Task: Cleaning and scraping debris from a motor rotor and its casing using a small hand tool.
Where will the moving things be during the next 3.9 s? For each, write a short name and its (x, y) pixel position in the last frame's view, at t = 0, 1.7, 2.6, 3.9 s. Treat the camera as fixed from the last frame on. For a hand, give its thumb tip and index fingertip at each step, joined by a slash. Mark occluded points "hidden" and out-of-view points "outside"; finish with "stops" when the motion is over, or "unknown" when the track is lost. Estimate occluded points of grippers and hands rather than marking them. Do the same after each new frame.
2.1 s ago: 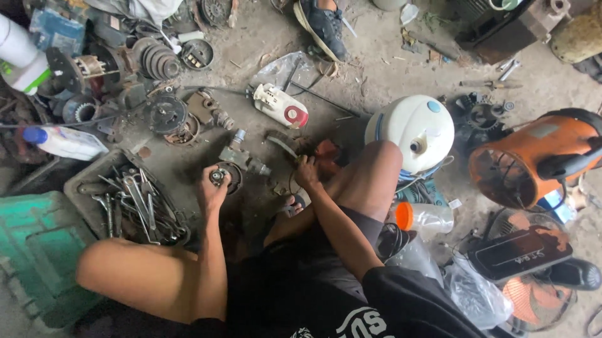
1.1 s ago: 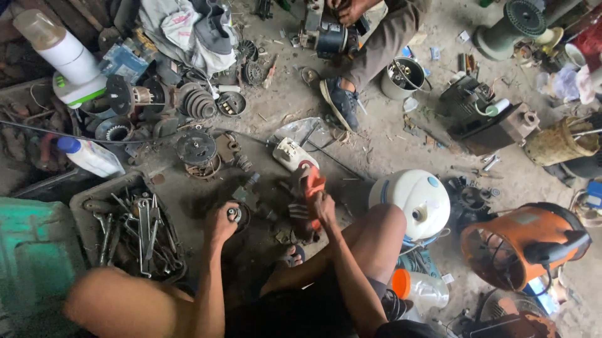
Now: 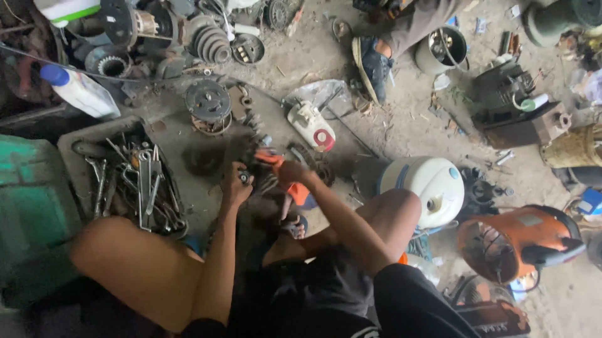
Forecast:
metal motor rotor with pump casing: (247, 176) (252, 180) (262, 182) (255, 186)
wire brush with yellow handle: (298, 156) (298, 156) (338, 169) (280, 184)
orange and grey striped cloth: (282, 177) (329, 178) (329, 194) (329, 194)
left hand: (252, 178)/(243, 168) (262, 178)/(252, 170) (271, 185)/(255, 179) (262, 194)/(244, 193)
right hand: (286, 176)/(284, 175) (334, 177)/(337, 167) (346, 179)/(352, 172) (279, 206)/(281, 184)

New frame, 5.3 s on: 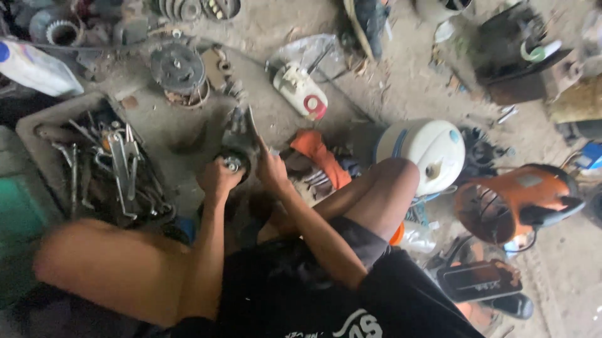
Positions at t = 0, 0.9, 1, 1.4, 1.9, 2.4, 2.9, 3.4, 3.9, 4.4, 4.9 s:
wire brush with yellow handle: (259, 141) (254, 129) (259, 141) (250, 127) (253, 125) (259, 132) (260, 146) (259, 154) (261, 169) stops
right hand: (258, 161)/(259, 146) (255, 151)/(256, 129) (260, 161)/(259, 140) (254, 153)/(253, 135) (258, 156)/(256, 138) (264, 158)/(263, 142) (264, 170)/(263, 159) (267, 177)/(269, 172) (265, 185)/(261, 165) (269, 189)/(264, 170) (270, 192)/(264, 170)

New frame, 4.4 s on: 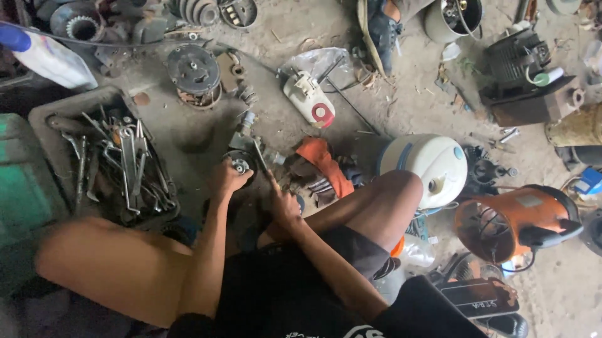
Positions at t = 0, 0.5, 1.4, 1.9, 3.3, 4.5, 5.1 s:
wire brush with yellow handle: (269, 174) (269, 170) (274, 169) (275, 162) (265, 133) (266, 167) (264, 161)
left hand: (250, 171)/(230, 164) (252, 169)/(231, 160) (253, 171)/(243, 163) (254, 171)/(242, 160) (249, 168)/(239, 160) (246, 167)/(235, 154) (243, 167)/(234, 153)
right hand: (271, 188)/(268, 170) (273, 192)/(269, 170) (273, 187)/(276, 161) (278, 189)/(279, 161) (267, 163)/(271, 139) (263, 159)/(268, 135) (265, 184)/(269, 164)

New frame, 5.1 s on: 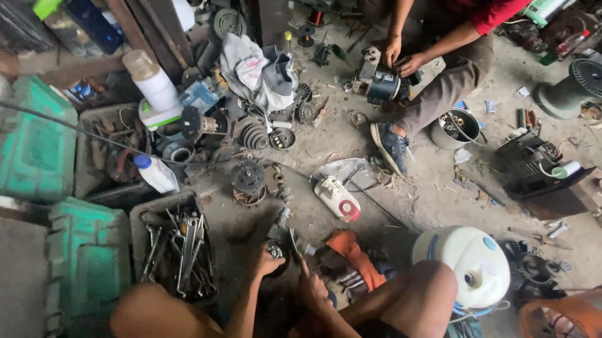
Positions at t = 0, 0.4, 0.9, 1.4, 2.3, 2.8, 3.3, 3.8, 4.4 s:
wire brush with yellow handle: (300, 256) (296, 244) (298, 244) (294, 228) (295, 220) (292, 229) (297, 251) (297, 250) (299, 235)
right hand: (302, 279)/(304, 258) (297, 270)/(301, 251) (299, 268)/(302, 246) (297, 255)/(300, 237) (293, 247)/(299, 231) (299, 250)/(296, 235) (305, 269)/(299, 251) (299, 268)/(303, 252) (299, 255)/(304, 242)

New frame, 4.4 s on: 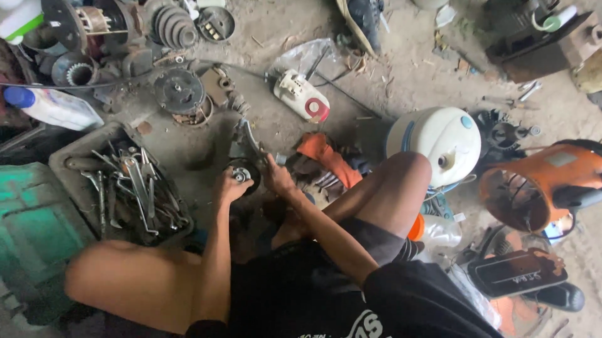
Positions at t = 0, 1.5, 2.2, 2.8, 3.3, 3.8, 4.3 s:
wire brush with yellow handle: (260, 150) (252, 150) (254, 144) (262, 160) (263, 156) (303, 147) (302, 153)
left hand: (252, 183)/(236, 174) (247, 184)/(232, 174) (247, 183)/(232, 172) (252, 185)/(237, 174) (253, 175)/(239, 163) (243, 175)/(227, 169) (235, 169)/(228, 178)
right hand: (263, 172)/(267, 157) (257, 171)/(261, 155) (254, 168)/(260, 146) (268, 188)/(262, 166) (272, 173)/(274, 158) (306, 161)/(302, 147) (303, 160)/(305, 133)

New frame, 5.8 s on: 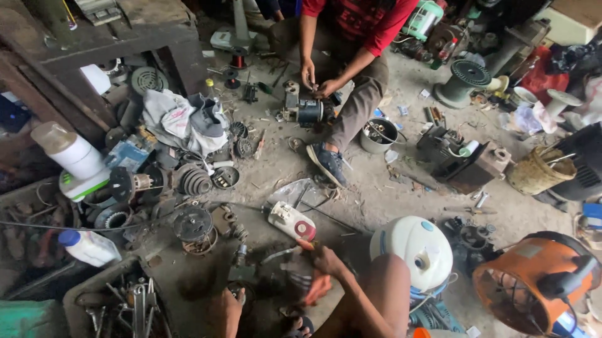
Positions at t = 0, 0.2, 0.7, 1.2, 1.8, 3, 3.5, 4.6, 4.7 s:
metal motor rotor with pump casing: (237, 288) (234, 288) (234, 288) (234, 288) (234, 288) (236, 276) (237, 282) (238, 276) (240, 278)
orange and grey striped cloth: (311, 279) (281, 281) (273, 299) (265, 298) (266, 296) (264, 286) (260, 296) (265, 283) (266, 283)
left hand: (244, 288)/(229, 297) (272, 288)/(256, 280) (262, 284)/(255, 292) (254, 286)/(252, 298) (249, 280)/(253, 279) (248, 280)/(240, 277) (239, 273)/(220, 269) (250, 293)/(243, 286) (243, 277)/(237, 271)
right hand: (310, 256)/(302, 249) (289, 261)/(283, 265) (281, 280)/(276, 269) (277, 279)/(274, 268) (273, 280)/(273, 263) (271, 308)/(269, 258) (265, 306)/(264, 281) (275, 278)/(269, 274) (273, 278)/(268, 273)

